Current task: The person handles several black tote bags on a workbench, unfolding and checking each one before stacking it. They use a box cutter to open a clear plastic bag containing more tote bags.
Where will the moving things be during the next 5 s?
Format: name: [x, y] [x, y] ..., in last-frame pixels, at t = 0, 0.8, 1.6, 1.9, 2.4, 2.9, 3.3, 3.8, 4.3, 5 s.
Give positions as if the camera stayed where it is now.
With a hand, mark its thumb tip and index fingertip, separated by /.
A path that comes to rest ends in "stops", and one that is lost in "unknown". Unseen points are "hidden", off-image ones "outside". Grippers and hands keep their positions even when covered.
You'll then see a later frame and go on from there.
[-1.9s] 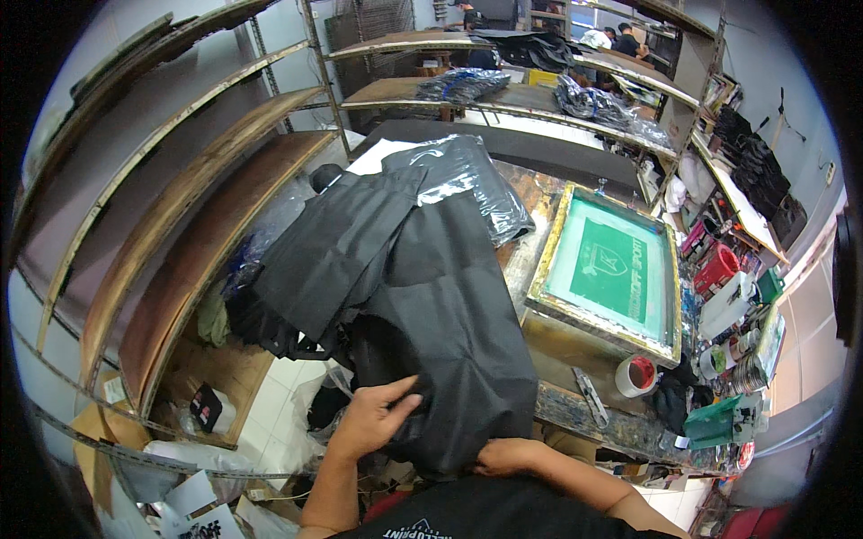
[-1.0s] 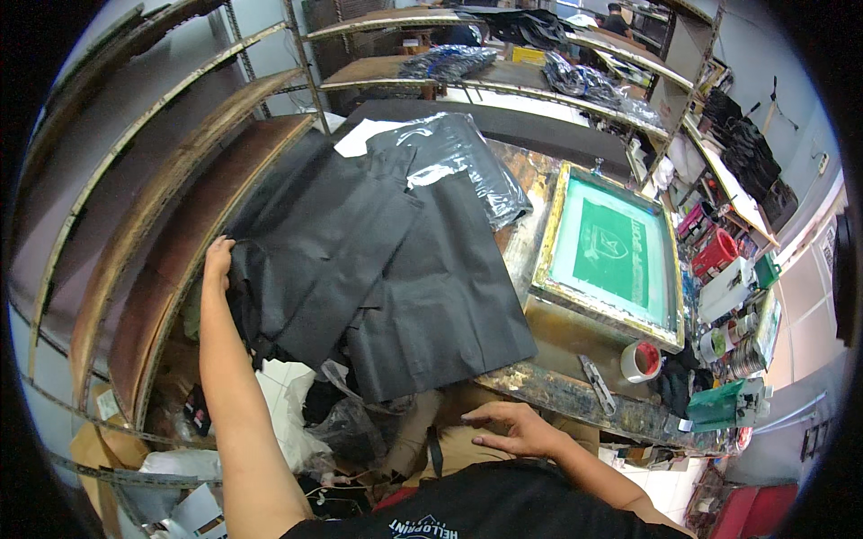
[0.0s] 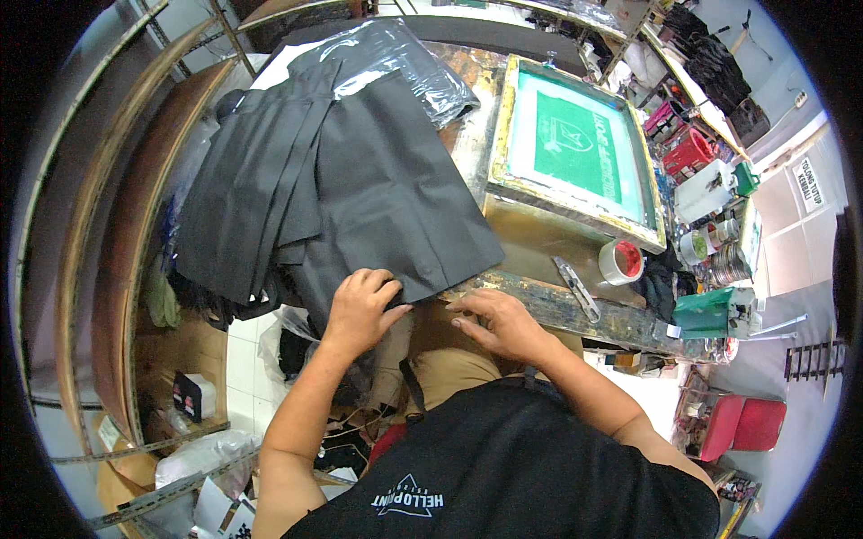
black tote bag: [394, 202] [394, 177] [405, 191] [404, 189] [403, 189] [402, 185] [400, 189] [403, 196] [395, 177] [396, 197]
left hand: [407, 310]/[396, 285] [379, 243]/[369, 246] [423, 281]/[409, 261] [417, 277]/[411, 267] [409, 274]/[409, 272] [412, 276]/[410, 274] [403, 257]/[397, 255] [361, 168]/[352, 167] [413, 220]/[405, 214] [376, 235]/[352, 213]
right hand: [458, 325]/[454, 308] [414, 294]/[414, 280] [434, 249]/[428, 254] [422, 264]/[427, 271] [417, 277]/[439, 290] [417, 282]/[443, 289] [428, 279]/[442, 264] [422, 306]/[426, 289] [380, 217]/[375, 203] [473, 359]/[459, 343]

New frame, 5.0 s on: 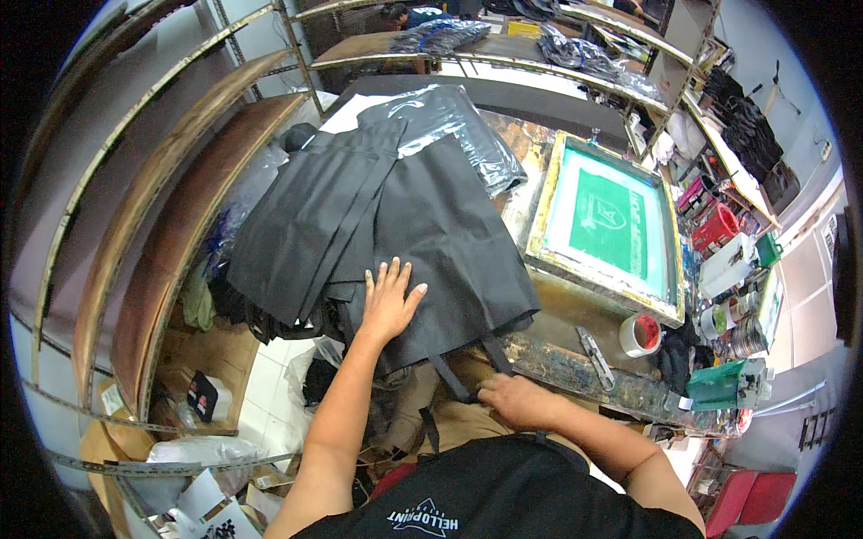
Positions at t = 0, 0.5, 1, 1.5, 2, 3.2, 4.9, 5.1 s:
black tote bag: [445, 256] [445, 299] [447, 323] [419, 267] [325, 197] [332, 207] stops
black tote bag: hidden hidden [442, 175] [442, 175] [442, 175] [448, 259] [443, 244] [464, 249]
left hand: [423, 287]/[404, 264] [373, 347]/[353, 348] [390, 374]/[372, 346] [335, 300]/[330, 280] [242, 200]/[236, 195] [442, 334]/[435, 331] [413, 295]/[407, 292] [417, 300]/[412, 297]
right hand: [492, 411]/[482, 395] [462, 444]/[464, 439] [469, 439]/[460, 427] [454, 440]/[440, 419] [450, 425]/[437, 400] [489, 375]/[489, 367] [402, 298]/[405, 290] [429, 360]/[431, 353]

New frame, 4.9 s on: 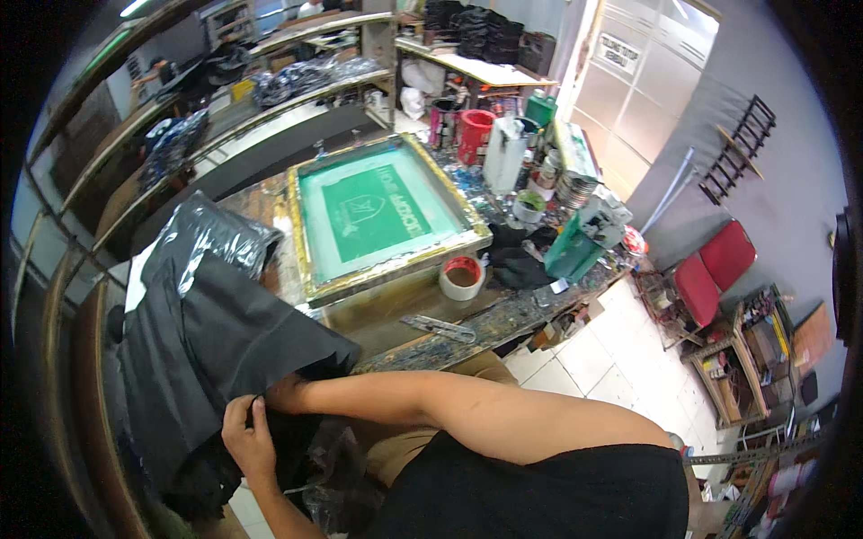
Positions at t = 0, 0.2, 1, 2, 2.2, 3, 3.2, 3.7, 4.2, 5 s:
black tote bag: [249, 344] [263, 336] [296, 387] [212, 372] [179, 357] [153, 388] stops
black tote bag: hidden hidden hidden [286, 369] [286, 369] [286, 369] [286, 369] [240, 363] [227, 357] [238, 355]
left hand: [256, 402]/[253, 402] [267, 401]/[264, 401] [285, 461]/[266, 475] [154, 423]/[168, 428] [113, 422]/[122, 422] [254, 402]/[233, 390] [325, 422]/[299, 408] [310, 419]/[302, 413] [253, 388]/[250, 392] [281, 400]/[279, 402]
right hand: [268, 403]/[267, 394] [326, 434]/[323, 427] [393, 503]/[390, 497] [383, 501]/[343, 492] [362, 484]/[317, 463] [363, 416]/[358, 406] [361, 420]/[357, 410] [365, 429]/[360, 422] [326, 435]/[314, 425] [318, 361]/[319, 373]

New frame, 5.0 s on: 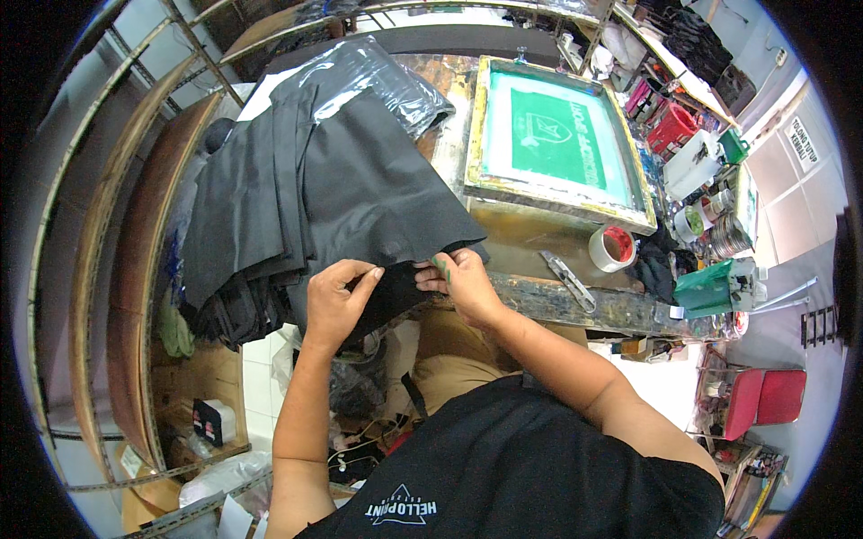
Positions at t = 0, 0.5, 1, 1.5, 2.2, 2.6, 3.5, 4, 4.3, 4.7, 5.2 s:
black tote bag: [382, 202] [381, 204] [379, 193] [377, 197] [383, 228] [406, 257] [244, 193] stops
left hand: [378, 271]/[372, 271] [353, 252]/[347, 255] [344, 215]/[336, 215] [334, 279]/[311, 272] [305, 311]/[302, 315] [348, 319]/[346, 294] [163, 229]/[170, 225] [186, 234]/[177, 231] [192, 208]/[173, 202] [399, 319]/[390, 307] [380, 301]/[378, 300]
right hand: [433, 249]/[425, 261] [433, 273]/[452, 272] [371, 271]/[360, 252] [365, 243]/[368, 226] [447, 385]/[439, 374] [457, 393]/[456, 388] [409, 391]/[376, 351] [437, 339]/[423, 307] [434, 328]/[432, 313] [448, 331]/[447, 321] [450, 339]/[448, 329]

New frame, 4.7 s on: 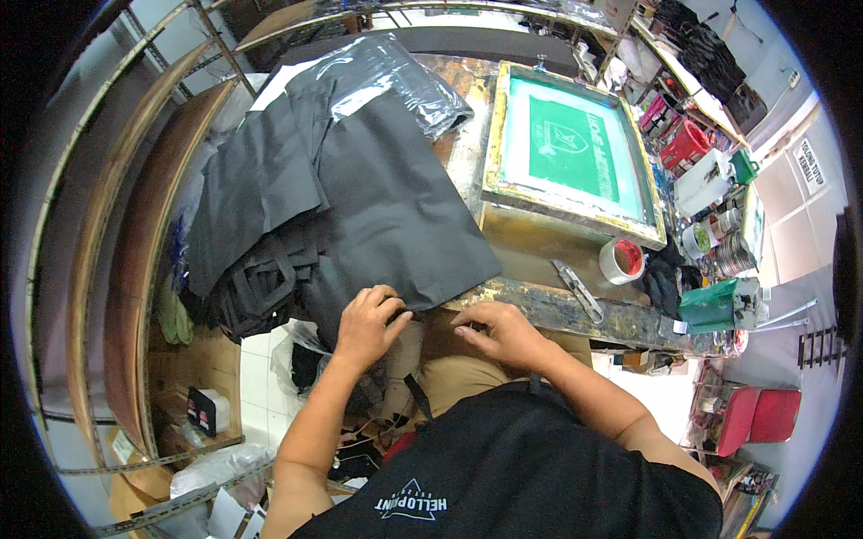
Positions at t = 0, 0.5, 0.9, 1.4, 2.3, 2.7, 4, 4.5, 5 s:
black tote bag: [398, 216] [404, 211] [400, 216] [390, 206] [404, 218] [421, 288] [253, 199] [243, 187] [243, 187]
left hand: [409, 319]/[400, 307] [391, 301]/[388, 299] [342, 232]/[341, 225] [348, 244]/[355, 224] [332, 294]/[294, 290] [326, 315]/[324, 311] [185, 215]/[157, 217] [263, 236]/[240, 234] [405, 285]/[388, 263]
right hand: [459, 334]/[458, 324] [461, 343]/[458, 332] [421, 331]/[414, 309] [375, 268]/[364, 238] [474, 362]/[470, 355] [441, 415]/[443, 399] [483, 344]/[481, 327] [463, 340]/[454, 327] [461, 346]/[455, 331]

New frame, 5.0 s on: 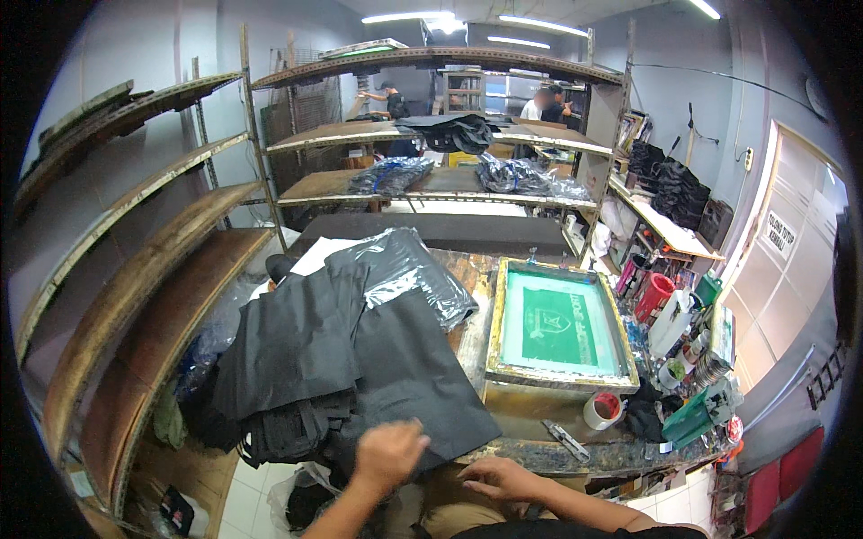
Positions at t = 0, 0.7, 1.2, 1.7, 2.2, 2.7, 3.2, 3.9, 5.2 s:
black tote bag: [411, 377] [424, 372] [423, 369] [421, 367] [414, 362] [416, 366] [432, 374] [432, 405] [300, 329]
left hand: [422, 440]/[410, 423] [441, 436]/[435, 428] [439, 447]/[428, 437] [428, 430]/[424, 428] [413, 419]/[409, 415] [419, 418]/[415, 416] [365, 440]/[340, 434] [357, 452]/[342, 429] [236, 346]/[225, 328]
right hand: [467, 487]/[461, 477] [468, 479]/[462, 467] [453, 475]/[449, 464] [430, 457]/[424, 445] [397, 420]/[395, 398] [420, 423]/[424, 425] [461, 477]/[454, 471] outside/[432, 538] [453, 501]/[439, 483]

